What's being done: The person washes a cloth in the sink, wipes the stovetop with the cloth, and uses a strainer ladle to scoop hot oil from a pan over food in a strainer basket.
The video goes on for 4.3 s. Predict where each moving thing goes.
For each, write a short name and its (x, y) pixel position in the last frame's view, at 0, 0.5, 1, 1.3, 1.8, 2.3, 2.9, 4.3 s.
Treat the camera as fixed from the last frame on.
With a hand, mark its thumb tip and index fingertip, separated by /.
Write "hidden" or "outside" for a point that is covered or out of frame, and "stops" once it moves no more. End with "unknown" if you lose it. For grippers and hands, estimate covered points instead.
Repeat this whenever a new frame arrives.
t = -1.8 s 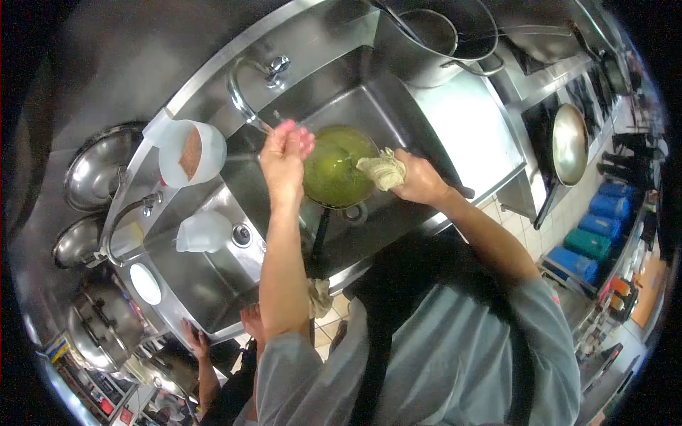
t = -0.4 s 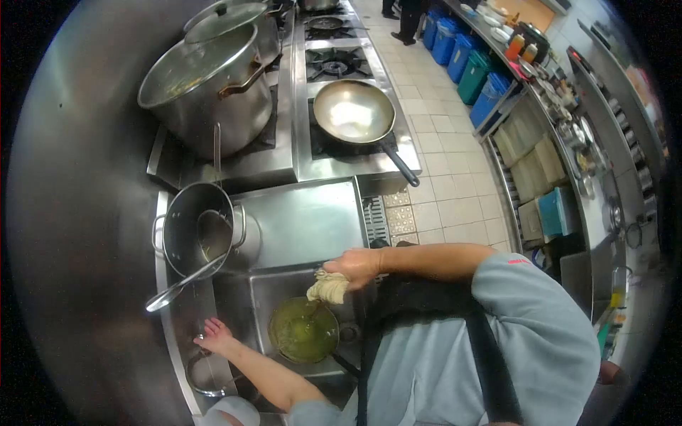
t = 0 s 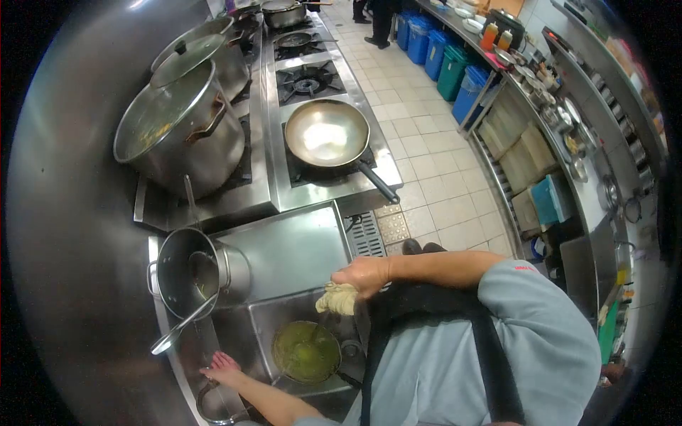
pale yellow cloth: (338, 298) (397, 224) (448, 154) (424, 117) (407, 59) (414, 34) (391, 17) (364, 1)
left hand: (199, 369)/(212, 361) (395, 242)/(380, 234) (442, 161)/(435, 158) (412, 106)/(407, 105) (408, 49)/(405, 50) (409, 19)/(406, 20) (390, 16)/(385, 16) (363, 0)/outside
right hand: (352, 299)/(339, 283) (412, 233)/(394, 213) (459, 162)/(437, 139) (439, 120)/(428, 112) (418, 76)/(409, 68) (419, 45)/(412, 42) (397, 17)/(392, 16) (367, 5)/(360, 4)

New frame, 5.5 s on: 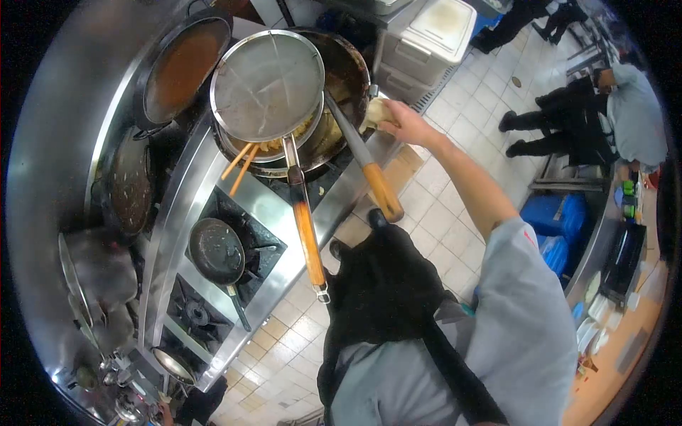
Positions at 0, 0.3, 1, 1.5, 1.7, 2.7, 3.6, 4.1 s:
pale yellow cloth: (375, 114) (370, 115) (372, 150) (278, 270) (274, 289) (303, 225) (312, 247) (275, 274)
small black frying pan: (217, 250) (217, 250) (217, 250) (217, 250) (217, 250) (217, 250) (217, 251) (193, 314)
left hand: (335, 375)/(329, 372) (336, 374)/(331, 372) (343, 395)/(342, 392) (313, 394)/(311, 389) (270, 383)/(268, 376) (263, 379)/(265, 374) (238, 306)/(242, 301) (221, 357)/(228, 360)
right hand: (384, 125)/(384, 102) (375, 122)/(370, 96) (387, 157)/(380, 140) (292, 285)/(276, 275) (288, 300)/(273, 292) (315, 232)/(308, 215) (323, 255)/(313, 241) (284, 277)/(270, 270)

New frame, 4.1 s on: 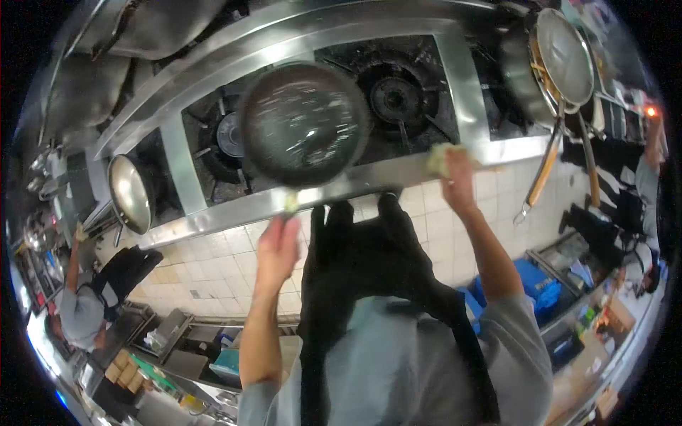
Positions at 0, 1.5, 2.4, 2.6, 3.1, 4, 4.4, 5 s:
pale yellow cloth: (442, 161) (316, 184) (354, 38) (411, 30) (454, 65) (330, 179) (281, 189) (467, 95)
small black frying pan: (304, 125) (158, 273) (168, 234) (177, 214) (174, 211) (159, 272) (149, 275) (142, 191)
left hand: (294, 220)/(296, 230) (213, 324)/(226, 332) (223, 309)/(245, 324) (227, 303)/(250, 320) (219, 297)/(233, 313) (205, 320)/(215, 328) (194, 318)/(205, 326) (184, 277)/(197, 292)
right hand: (446, 170)/(445, 153) (331, 200)/(308, 186) (377, 38)/(358, 26) (432, 36)/(420, 22) (466, 82)/(460, 66) (345, 198)/(332, 183) (297, 194)/(286, 179) (477, 113)/(489, 100)

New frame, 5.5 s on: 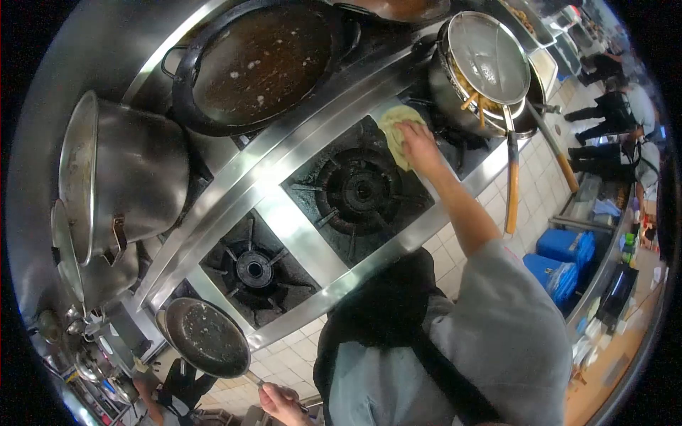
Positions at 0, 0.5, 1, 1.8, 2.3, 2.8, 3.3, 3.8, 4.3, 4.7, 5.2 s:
pale yellow cloth: (399, 131) (370, 69) (266, 143) (169, 258) (289, 185) (405, 89) (334, 126) (250, 200) (289, 266) (331, 290) (419, 259)
small black frying pan: (208, 338) (204, 341) (201, 347) (210, 373) (207, 360) (213, 331) (208, 332) (217, 360) (209, 352) (254, 250) (362, 198)
left hand: (264, 383)/(280, 389) (266, 387)/(281, 391) (252, 385)/(265, 391) (256, 400)/(266, 400) (256, 393)/(273, 394) (267, 379)/(285, 380) (268, 379)/(278, 378) (271, 396)/(283, 401) (258, 389)/(267, 393) (274, 318)/(280, 326) (349, 263)/(348, 274)
right hand: (409, 146)/(399, 125) (380, 68)/(380, 51) (278, 147)/(263, 135) (179, 264)/(164, 262) (290, 174)/(284, 162) (411, 82)/(412, 78) (346, 129)/(338, 114) (261, 194)/(246, 190) (296, 262)/(285, 263) (343, 291)/(330, 284) (428, 261)/(414, 243)

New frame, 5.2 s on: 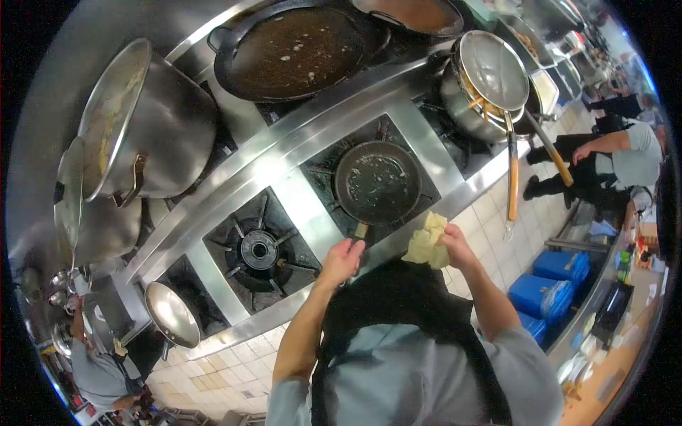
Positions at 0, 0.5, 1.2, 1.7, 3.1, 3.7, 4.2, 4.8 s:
pale yellow cloth: (428, 242) (405, 221) (312, 148) (247, 153) (237, 197) (194, 240) (228, 311) (169, 261)
left hand: (362, 242)/(358, 255) (354, 250)/(339, 231) (310, 147)/(310, 138) (253, 166)/(248, 152) (254, 196)/(252, 199) (188, 240)/(189, 240) (239, 314)/(230, 309) (177, 273)/(166, 272)
right hand: (437, 243)/(424, 227) (416, 222)/(404, 202) (359, 205)/(349, 184) (367, 200)/(363, 189) (327, 228)/(321, 222) (312, 233)/(308, 230) (320, 248)/(315, 244) (313, 242)/(309, 239)

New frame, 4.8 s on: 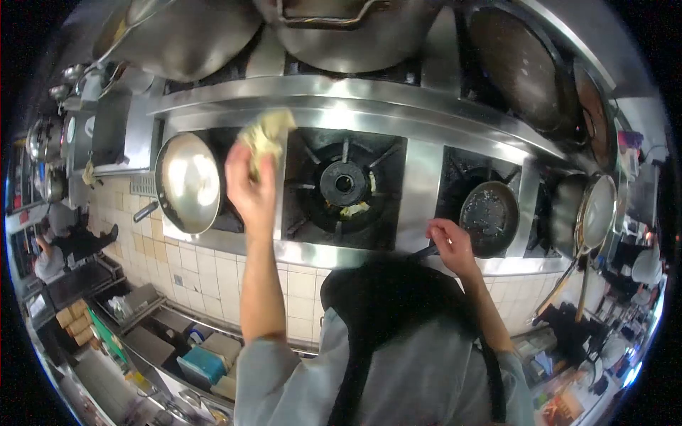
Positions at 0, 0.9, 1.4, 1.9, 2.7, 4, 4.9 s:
pale yellow cloth: (266, 135) (325, 116) (311, 116) (294, 116) (411, 134) (268, 253) (220, 242)
left hand: (266, 157)/(250, 145) (335, 122)/(329, 120) (312, 120)/(310, 120) (298, 119)/(296, 117) (414, 143)/(409, 130) (266, 263)/(258, 249) (218, 248)/(209, 236)
right hand: (435, 231)/(431, 224) (439, 224)/(436, 218) (435, 217)/(432, 210) (426, 217)/(423, 213) (455, 239)/(452, 233) (378, 298)/(376, 293) (332, 292)/(331, 286)

